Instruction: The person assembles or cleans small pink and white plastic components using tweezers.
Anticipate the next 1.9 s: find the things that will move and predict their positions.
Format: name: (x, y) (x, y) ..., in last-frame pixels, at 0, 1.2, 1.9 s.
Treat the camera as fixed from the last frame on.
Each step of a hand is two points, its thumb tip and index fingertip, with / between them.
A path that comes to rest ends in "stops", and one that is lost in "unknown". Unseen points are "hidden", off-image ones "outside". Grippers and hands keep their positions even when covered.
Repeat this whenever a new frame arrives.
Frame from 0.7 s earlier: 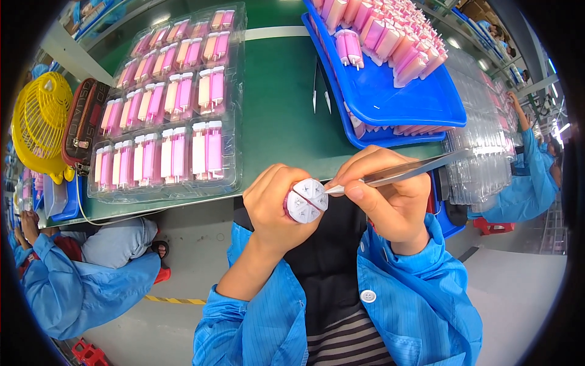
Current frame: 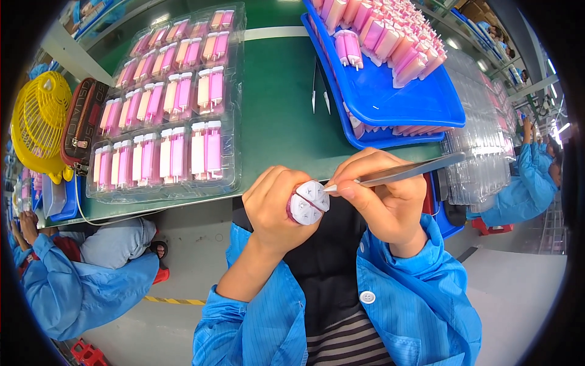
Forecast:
metal tweezers with white tips: (395, 174) (391, 193) (381, 209)
left hand: (323, 187)/(308, 184) (305, 171)/(295, 177) (305, 172)/(294, 178)
right hand: (338, 186)/(339, 182) (340, 195)/(340, 185) (324, 202)/(329, 191)

